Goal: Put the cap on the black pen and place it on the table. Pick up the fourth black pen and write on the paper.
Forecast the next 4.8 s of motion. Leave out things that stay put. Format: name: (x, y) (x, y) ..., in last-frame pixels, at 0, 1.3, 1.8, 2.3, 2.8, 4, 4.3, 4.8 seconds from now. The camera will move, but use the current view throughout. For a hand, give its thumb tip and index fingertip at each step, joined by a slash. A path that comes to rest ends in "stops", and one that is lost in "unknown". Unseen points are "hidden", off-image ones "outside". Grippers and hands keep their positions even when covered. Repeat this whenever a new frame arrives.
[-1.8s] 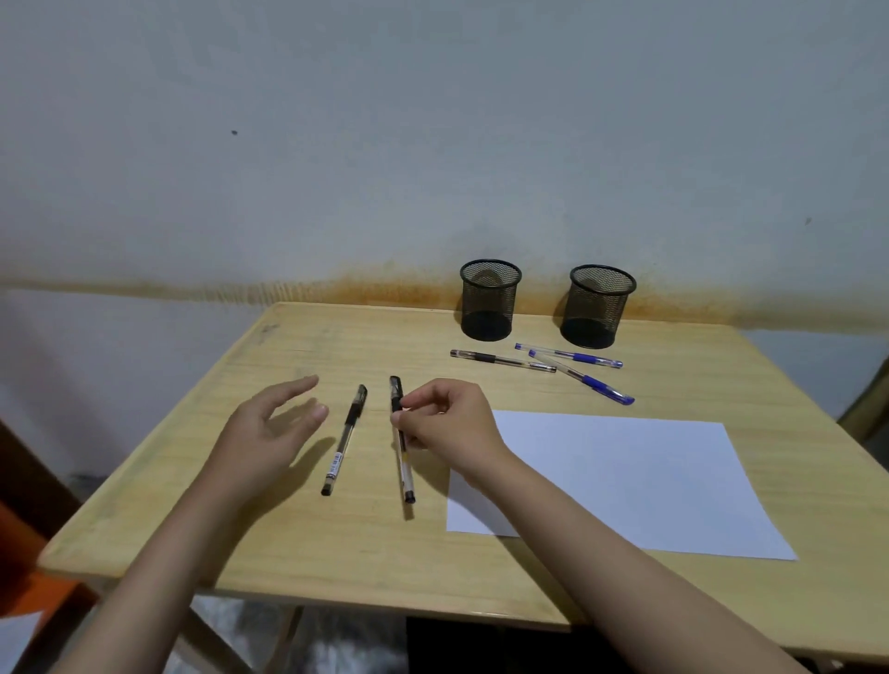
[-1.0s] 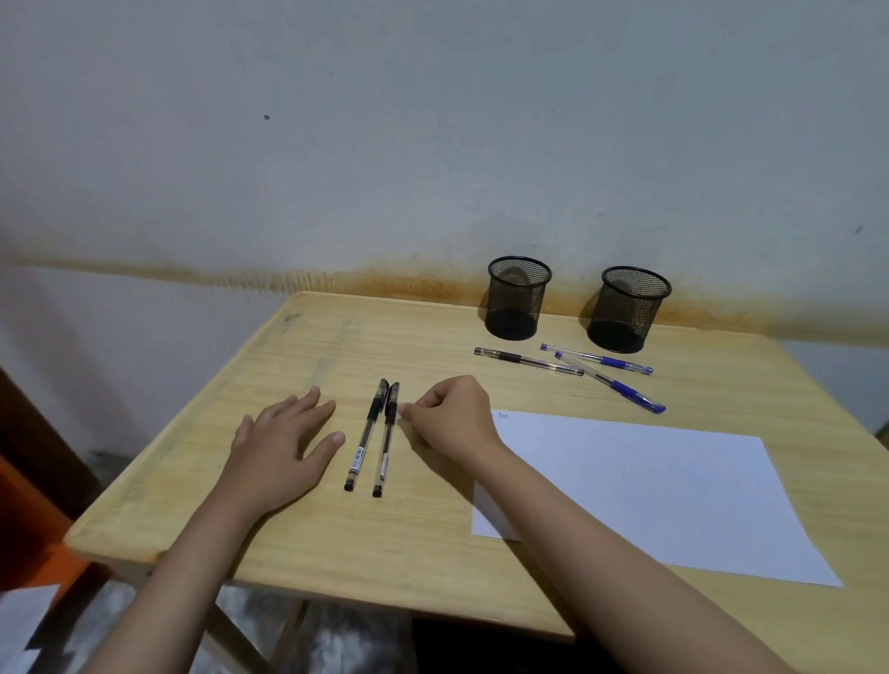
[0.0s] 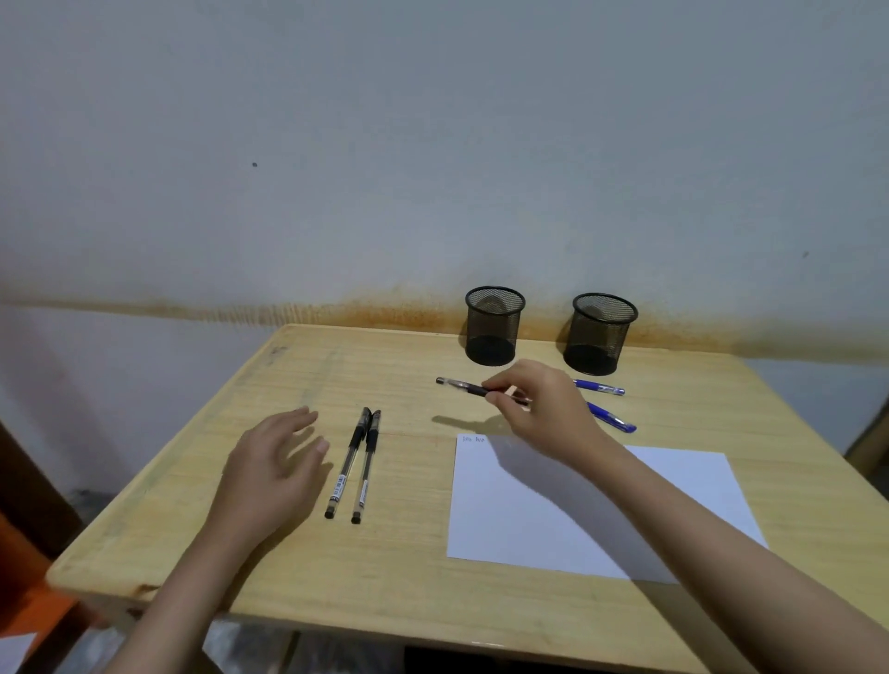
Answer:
black gel pen: (493, 393) (678, 386) (588, 422) (597, 413) (552, 413) (552, 415) (556, 416) (569, 414)
black pen cap: (456, 384) (248, 405) (288, 448) stops
left hand: (329, 442)/(322, 410) (242, 415)/(253, 420) (280, 434)/(282, 434) (489, 474)/(479, 434) (487, 482)/(478, 436) (490, 487)/(484, 437) stops
right hand: (489, 392)/(482, 384) (623, 365)/(615, 374) (541, 412)/(538, 409) (546, 398)/(559, 409) (497, 406)/(511, 417) (508, 419)/(521, 424) (512, 418)/(526, 422) (523, 411)/(536, 418)

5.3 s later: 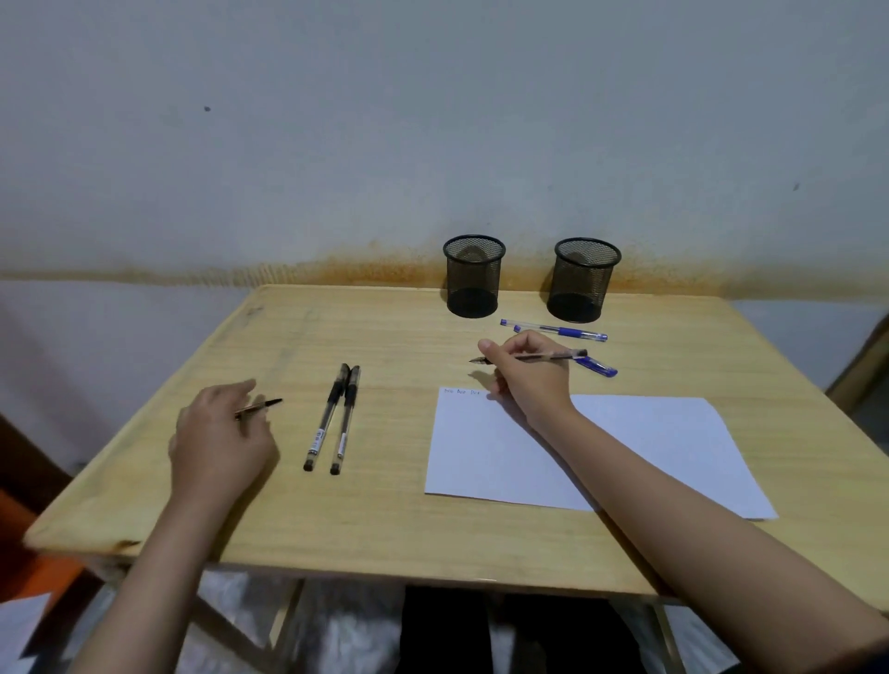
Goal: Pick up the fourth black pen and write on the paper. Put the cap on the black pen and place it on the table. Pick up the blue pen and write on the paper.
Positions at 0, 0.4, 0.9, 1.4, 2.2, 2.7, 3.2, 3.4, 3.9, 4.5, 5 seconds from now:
black gel pen: (529, 357) (498, 359) (517, 377) (498, 393) (386, 409) (363, 418) (373, 414) stops
black pen cap: (257, 407) (289, 381) (414, 372) (425, 389) (380, 366) (370, 378) stops
blue pen cap: (603, 368) (603, 368) (603, 368) (603, 368) (603, 368) (603, 368) (603, 368) (591, 371) (558, 378) (510, 388) (510, 392)
left hand: (258, 419)/(257, 387) (288, 388)/(296, 379) (405, 382)/(417, 370) (411, 390)/(432, 381) (307, 413)/(295, 377) (303, 418)/(296, 386) (327, 403)/(318, 372) (455, 447)/(457, 397) (516, 462)/(513, 417) (513, 425)/(497, 381) (521, 392)/(522, 383)
right hand: (482, 340)/(494, 354) (461, 357)/(461, 347) (472, 375)/(480, 375) (451, 392)/(458, 387) (378, 395)/(384, 384) (360, 393)/(370, 399) (481, 365)/(477, 359) (537, 357)/(533, 351) (579, 355)/(575, 347) (526, 368)/(527, 368) (528, 351)/(525, 376)

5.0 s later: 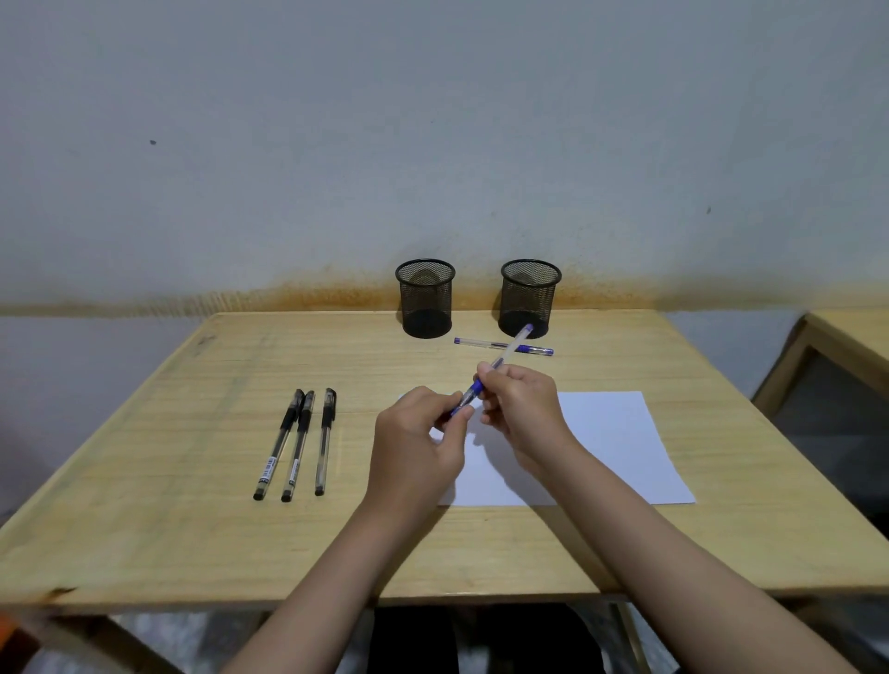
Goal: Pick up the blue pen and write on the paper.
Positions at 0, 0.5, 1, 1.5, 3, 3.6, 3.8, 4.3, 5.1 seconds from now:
blue gel pen: (488, 374) (507, 343) (486, 361) (490, 367) (486, 364) (488, 365) (489, 365) (490, 365) (497, 364)
blue pen cap: (456, 409) (275, 392) (232, 443) stops
left hand: (465, 408)/(466, 399) (269, 397)/(267, 386) (231, 443)/(226, 431) (437, 438)/(422, 397) (456, 458)/(456, 413) stops
right hand: (473, 369)/(471, 393) (485, 338)/(476, 358) (473, 355)/(467, 368) (466, 365)/(469, 368) (455, 378)/(467, 381) (459, 379)/(472, 381) (460, 378)/(473, 383) (462, 377)/(473, 383) (470, 377)/(482, 380)

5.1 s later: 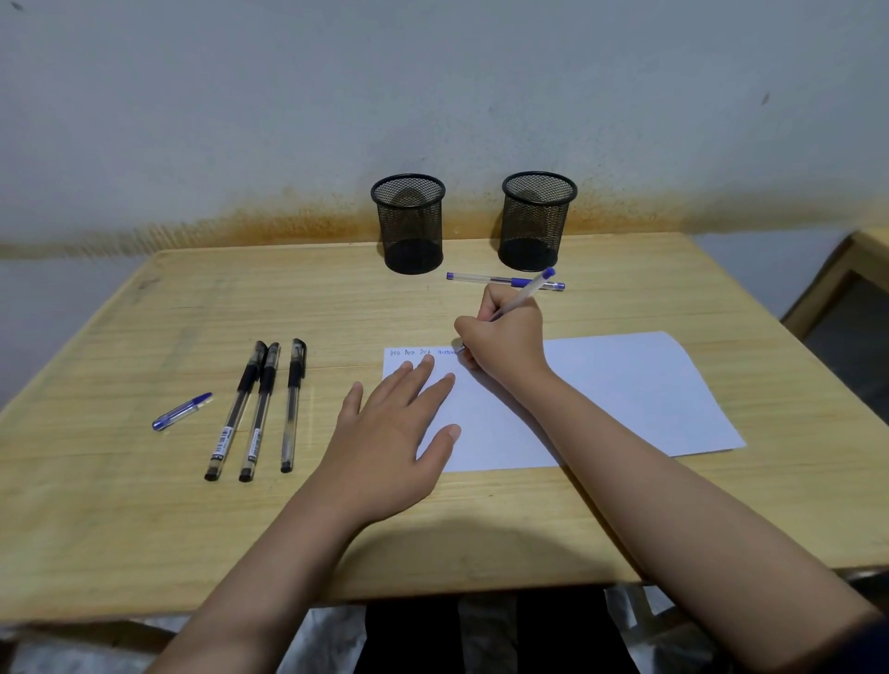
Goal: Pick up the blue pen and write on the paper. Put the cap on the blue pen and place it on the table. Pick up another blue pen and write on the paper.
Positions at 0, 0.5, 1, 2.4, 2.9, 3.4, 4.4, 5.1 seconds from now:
blue gel pen: (506, 308) (507, 308) (513, 306) (500, 344) (550, 383) (611, 427) hidden (715, 384)
blue pen cap: (182, 411) (182, 411) (182, 411) (331, 347) (420, 380) (529, 361) hidden (679, 339)
blue gel pen: (506, 281) (506, 281) (506, 281) (506, 281) (506, 281) (506, 281) (506, 281) (491, 263)
blue pen cap: (550, 285) (550, 285) (550, 285) (550, 285) (550, 285) (550, 285) (550, 285) (522, 318)
left hand: (452, 424)/(453, 367) (451, 421)/(451, 367) (451, 420)/(451, 366) (308, 368)/(324, 344) (407, 386)/(433, 371) (497, 382)/(509, 340) (512, 451)/(518, 398) (505, 455)/(518, 394)
right hand: (466, 320)/(482, 324) (468, 320)/(482, 324) (473, 319)/(488, 323) (436, 339)/(440, 344) (466, 380)/(481, 387) (576, 403)/(570, 395) (619, 294)/(617, 291) (521, 273)/(509, 268)

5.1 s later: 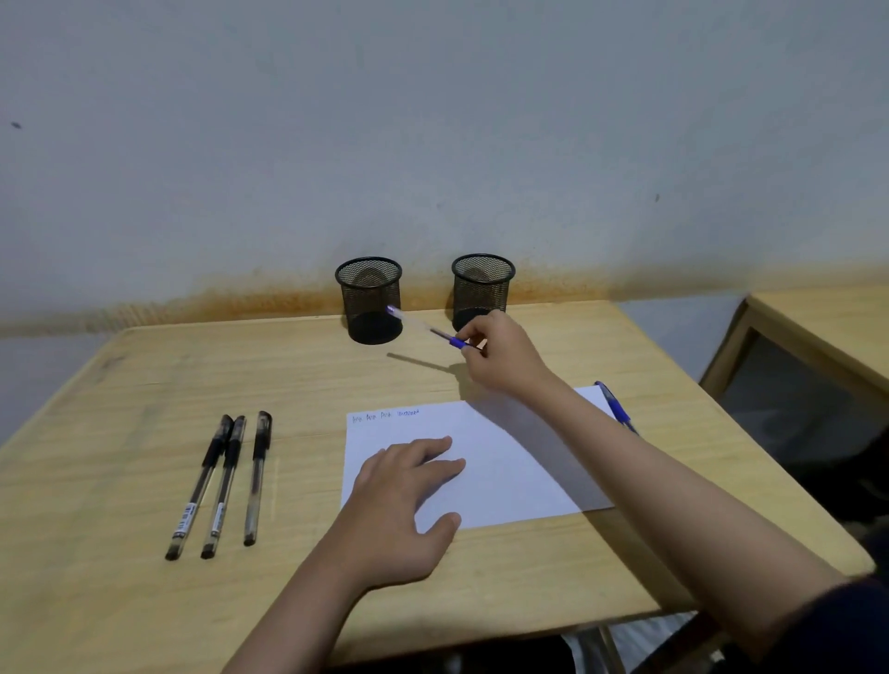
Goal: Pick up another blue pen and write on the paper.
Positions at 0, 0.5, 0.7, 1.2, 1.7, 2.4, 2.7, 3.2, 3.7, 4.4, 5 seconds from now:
blue gel pen: (443, 335) (491, 377) (472, 396) (461, 399) (504, 371) (483, 372) (480, 373) stops
blue pen cap: (467, 390) (442, 418) (425, 440) (432, 434) (337, 396) stops
left hand: (457, 512)/(469, 454) (448, 464)/(424, 409) (434, 455)/(427, 427) (428, 446)/(424, 460) (322, 403)/(329, 400) (422, 457)/(412, 428) (430, 473)/(433, 433) (436, 483)/(439, 430) stops
right hand: (469, 343)/(459, 338) (453, 394)/(453, 388) (440, 408)/(440, 409) (445, 381)/(440, 406) (478, 366)/(471, 391) (435, 366)/(449, 377) (431, 373)/(452, 381) (438, 382)/(451, 389) (436, 387)/(449, 393) (435, 387)/(448, 392) (442, 387)/(456, 391)

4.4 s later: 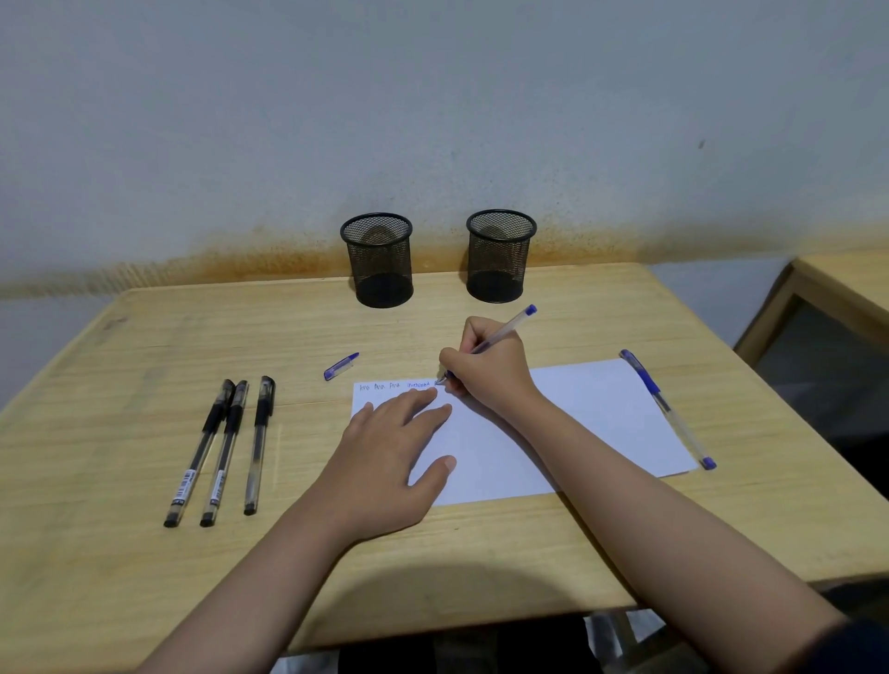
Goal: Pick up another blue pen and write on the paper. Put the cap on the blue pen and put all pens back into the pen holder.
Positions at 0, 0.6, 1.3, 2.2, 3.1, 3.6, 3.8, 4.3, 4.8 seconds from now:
blue gel pen: (486, 343) (491, 343) (496, 342) (512, 336) (470, 328) (447, 337) (431, 359) (509, 381) (663, 398)
blue pen cap: (340, 366) (340, 366) (340, 366) (340, 366) (380, 336) (383, 346) (380, 345) (467, 338) (635, 357)
left hand: (448, 456)/(453, 402) (448, 455)/(453, 403) (448, 455)/(452, 403) (438, 431)/(437, 384) (368, 345)/(376, 333) (369, 351)/(385, 335) (359, 347)/(379, 334) (348, 358)/(330, 324) (288, 406)/(213, 407)
right hand: (447, 354)/(461, 359) (455, 353)/(470, 358) (458, 349)/(472, 356) (475, 344)/(491, 352) (436, 324)/(432, 326) (414, 338)/(412, 334) (398, 364)/(395, 343) (487, 365)/(487, 359) (656, 371)/(646, 378)

